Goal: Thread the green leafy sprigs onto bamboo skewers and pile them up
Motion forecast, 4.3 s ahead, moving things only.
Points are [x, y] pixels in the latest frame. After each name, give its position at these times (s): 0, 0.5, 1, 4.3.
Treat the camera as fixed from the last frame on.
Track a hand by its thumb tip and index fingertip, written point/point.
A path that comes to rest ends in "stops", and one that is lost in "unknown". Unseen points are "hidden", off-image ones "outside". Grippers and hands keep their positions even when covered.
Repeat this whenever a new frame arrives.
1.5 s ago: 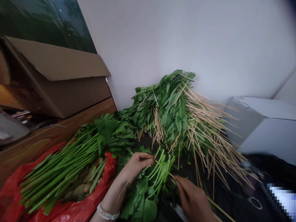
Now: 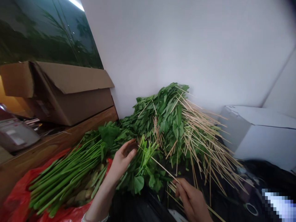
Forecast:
left hand: [138, 149]/[136, 141] [137, 153]/[139, 135] [149, 164]/[156, 163] unknown
right hand: [179, 187]/[173, 186] [181, 189]/[174, 186] [179, 186]/[173, 186] [170, 191]/[168, 183]

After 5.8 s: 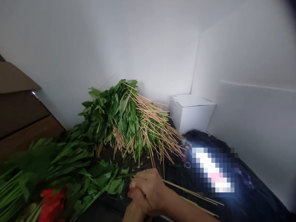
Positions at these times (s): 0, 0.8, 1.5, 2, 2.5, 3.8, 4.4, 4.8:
bamboo skewer: hidden hidden hidden hidden hidden [121, 179] [121, 172] [121, 172]
small green leafy sprig: hidden hidden hidden hidden [100, 185] [92, 201] [100, 185] [105, 186]
left hand: [151, 201]/[154, 199] outside outside/[96, 217] [100, 214]/[107, 210] [91, 181]/[95, 179] [85, 199]/[84, 198] [102, 172]/[107, 169] [106, 176]/[108, 172]
right hand: [128, 193]/[134, 197] [161, 203]/[155, 209] [163, 191]/[156, 199] unknown

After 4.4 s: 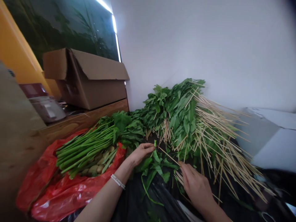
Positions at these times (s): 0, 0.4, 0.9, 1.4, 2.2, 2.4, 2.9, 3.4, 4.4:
left hand: [157, 148]/[157, 149] [160, 154]/[160, 152] [157, 150]/[158, 149] [157, 150]/[158, 150] [157, 150]/[158, 150] [157, 150]/[158, 150] [157, 151]/[157, 151] [158, 154]/[158, 154] [139, 139]/[143, 139]

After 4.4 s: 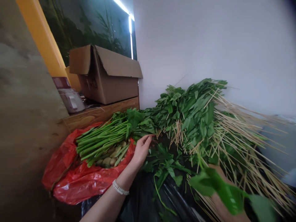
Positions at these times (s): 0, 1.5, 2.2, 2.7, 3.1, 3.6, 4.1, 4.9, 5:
branching green leafy stalk: hidden [126, 104] [186, 151] [175, 151] [179, 156] [181, 155] [181, 155] [180, 158] [179, 159]
left hand: [154, 136]/[157, 136] [140, 116]/[143, 120] [189, 169]/[193, 165] [183, 158]/[184, 156] [178, 146]/[174, 147] [164, 108]/[163, 104] [167, 144]/[168, 144] [173, 141]/[173, 138] [173, 150]/[175, 147]

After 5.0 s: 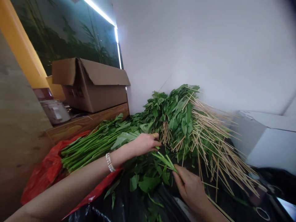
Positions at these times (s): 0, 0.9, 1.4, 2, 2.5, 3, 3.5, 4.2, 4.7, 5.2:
branching green leafy stalk: [163, 158] [167, 150] [167, 152] [177, 143] [172, 156] [168, 158] [178, 153] hidden hidden hidden
thick green leafy stalk: hidden hidden hidden hidden hidden hidden hidden hidden [103, 145] [114, 142]
left hand: [157, 150]/[159, 147] [145, 123]/[149, 122] [161, 154]/[161, 153] [149, 128]/[152, 129] [161, 150]/[165, 136] [155, 148]/[154, 151] [160, 147]/[160, 148] unknown
right hand: [176, 173]/[172, 167] [179, 165]/[175, 170] [179, 164]/[174, 169] [187, 163]/[182, 169] [180, 170]/[179, 176] [177, 171]/[176, 178] [183, 166]/[182, 174] [177, 180]/[172, 164] [173, 183]/[169, 167] [173, 182]/[168, 165]

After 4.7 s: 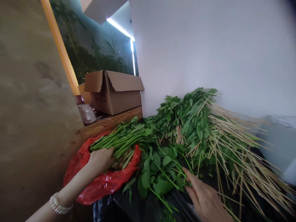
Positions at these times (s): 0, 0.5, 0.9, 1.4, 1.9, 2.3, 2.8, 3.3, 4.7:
thick green leafy stalk: [123, 143] [132, 141] [165, 144] [193, 160] [193, 162] [190, 161] [190, 161] [189, 161] [186, 161]
left hand: [113, 155]/[113, 152] [125, 145]/[125, 141] [165, 165]/[164, 153] [172, 158]/[176, 156] [179, 160]/[183, 158] [164, 139]/[167, 144] [182, 163]/[184, 163] [171, 150]/[174, 155] [168, 135]/[171, 139]
right hand: [189, 186]/[185, 169] [188, 185]/[183, 168] [188, 178]/[183, 171] [195, 169]/[187, 168] [198, 168]/[190, 175] [197, 169]/[190, 176] [194, 170]/[190, 177] [192, 170]/[188, 176] [193, 174]/[191, 178]

